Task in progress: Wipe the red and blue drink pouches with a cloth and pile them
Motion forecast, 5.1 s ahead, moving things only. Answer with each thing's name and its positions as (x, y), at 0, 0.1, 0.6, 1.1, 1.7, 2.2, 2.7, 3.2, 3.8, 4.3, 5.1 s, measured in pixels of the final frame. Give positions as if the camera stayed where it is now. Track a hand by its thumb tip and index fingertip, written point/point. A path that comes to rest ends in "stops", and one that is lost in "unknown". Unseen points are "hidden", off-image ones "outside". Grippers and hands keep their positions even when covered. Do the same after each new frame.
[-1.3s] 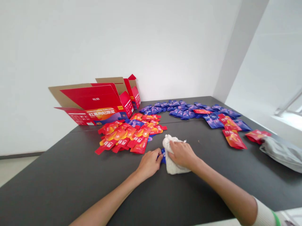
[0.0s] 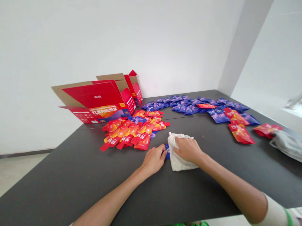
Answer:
off-white cloth: (180, 154) (181, 149) (177, 161) (200, 145) (204, 148) (203, 143) (203, 143) (203, 143) (203, 143) (201, 148) (175, 171)
blue drink pouch: (168, 151) (170, 150) (179, 139) (139, 130) (122, 127) (131, 125) (134, 127) (129, 137) stops
blue drink pouch: (218, 116) (218, 116) (218, 116) (218, 116) (218, 116) (218, 116) (218, 113) (170, 142) (165, 148) (169, 154) (176, 144)
left hand: (167, 152)/(166, 154) (167, 152)/(166, 154) (167, 152)/(166, 154) (137, 128)/(138, 133) (113, 130)/(109, 128) (137, 131)/(131, 121) (142, 136)/(137, 126) (154, 136)/(159, 131) (167, 156)/(168, 144) (167, 168)/(166, 143) (168, 163)/(167, 153)
right hand: (175, 148)/(177, 144) (176, 146)/(179, 143) (173, 154)/(174, 148) (196, 134)/(199, 134) (193, 138)/(198, 136) (210, 122)/(215, 116) (219, 118)/(220, 121) (187, 141)/(181, 140) (181, 152)/(177, 147) (197, 138)/(200, 135) (172, 158)/(169, 150)

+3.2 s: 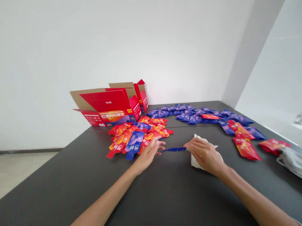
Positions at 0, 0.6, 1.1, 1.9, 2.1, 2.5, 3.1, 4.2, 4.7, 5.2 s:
off-white cloth: (203, 154) (203, 154) (205, 159) (177, 180) (186, 162) (185, 165) (203, 161) (219, 161) stops
blue drink pouch: (176, 149) (171, 156) (174, 162) (180, 153) (171, 162) (170, 162) (166, 144) (144, 130) (144, 131) (145, 134)
red drink pouch: (240, 129) (240, 129) (240, 129) (240, 129) (240, 129) (240, 129) (240, 129) (240, 129) (235, 129) (212, 129)
red drink pouch: (118, 146) (118, 146) (118, 146) (118, 146) (118, 146) (118, 146) (118, 146) (113, 155) (108, 166) (108, 166)
left hand: (159, 143)/(163, 138) (170, 164)/(172, 152) (170, 177)/(170, 151) (171, 171)/(170, 162) (173, 172)/(171, 160) (172, 171)/(171, 159) (160, 148)/(160, 147) (150, 141)/(147, 130) (150, 143)/(148, 133) (162, 148)/(164, 138)
right hand: (191, 150)/(185, 149) (185, 161)/(180, 156) (200, 148)/(204, 146) (175, 167)/(172, 158) (181, 157)/(180, 150) (179, 160)/(178, 154) (197, 147)/(200, 146) (224, 131)/(232, 128) (234, 135)/(246, 133) (217, 134)/(214, 127)

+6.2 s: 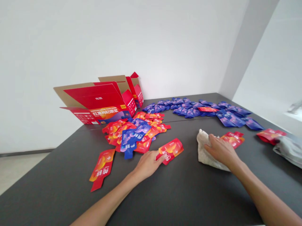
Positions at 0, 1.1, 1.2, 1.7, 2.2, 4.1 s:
off-white cloth: (209, 153) (177, 157) (181, 148) (175, 166) (180, 153) hidden
red drink pouch: (170, 151) (166, 156) (169, 152) (163, 160) (167, 153) (169, 155)
left hand: (166, 156)/(161, 162) (168, 162)/(165, 165) stops
right hand: (206, 144)/(209, 142) (176, 150)/(177, 144) (179, 147)/(180, 142) (174, 154)/(175, 148) (178, 149)/(182, 144) unknown

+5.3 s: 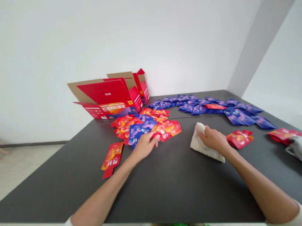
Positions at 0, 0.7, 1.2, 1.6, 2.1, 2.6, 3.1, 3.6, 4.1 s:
off-white cloth: (203, 144) (203, 147) (205, 143) (205, 143) (205, 143) (205, 143) (200, 142) (182, 149) (191, 142)
red drink pouch: (167, 130) (128, 125) (125, 124) (125, 128) hidden hidden hidden hidden hidden
red drink pouch: (240, 139) (240, 139) (223, 143) (206, 147) (179, 154) (170, 154) (170, 150) (169, 148) (176, 151)
left hand: (159, 136)/(157, 144) (142, 130)/(137, 121) (143, 128)/(137, 117) (149, 131)/(146, 121) (179, 156)/(182, 151) (174, 152)/(173, 148) (167, 143)/(165, 147) (173, 149)/(170, 161) (174, 151)/(168, 159)

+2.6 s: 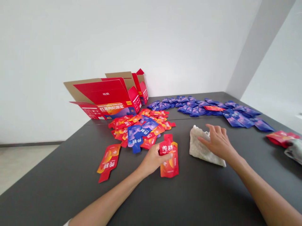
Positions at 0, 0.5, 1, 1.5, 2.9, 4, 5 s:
off-white cloth: (202, 148) (201, 146) (182, 154) (191, 147) (193, 146) (189, 151) hidden
red drink pouch: (169, 158) (170, 153) (168, 152) (175, 154) (177, 156) (178, 154) (176, 163)
left hand: (173, 155)/(172, 151) (166, 146)/(164, 150) (172, 153)/(169, 165) (173, 154)/(167, 162) (174, 155)/(167, 163) (175, 155)/(168, 160) (177, 161)/(175, 164)
right hand: (198, 139)/(204, 128) (198, 139)/(202, 137) (181, 147)/(185, 143) (186, 147)/(188, 144) (189, 145)/(192, 142) (187, 148)/(190, 144) unknown

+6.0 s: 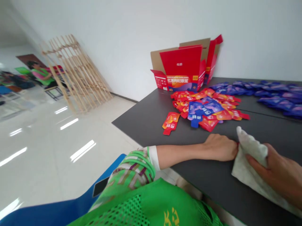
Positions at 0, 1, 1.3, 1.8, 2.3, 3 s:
red drink pouch: (253, 157) (276, 155) (243, 146) (278, 153) (247, 146) (205, 92)
left hand: (241, 150)/(231, 152) (242, 144)/(229, 146) (244, 144)/(229, 146) (244, 145)/(230, 147) (247, 145)/(231, 146) (200, 96)/(199, 107)

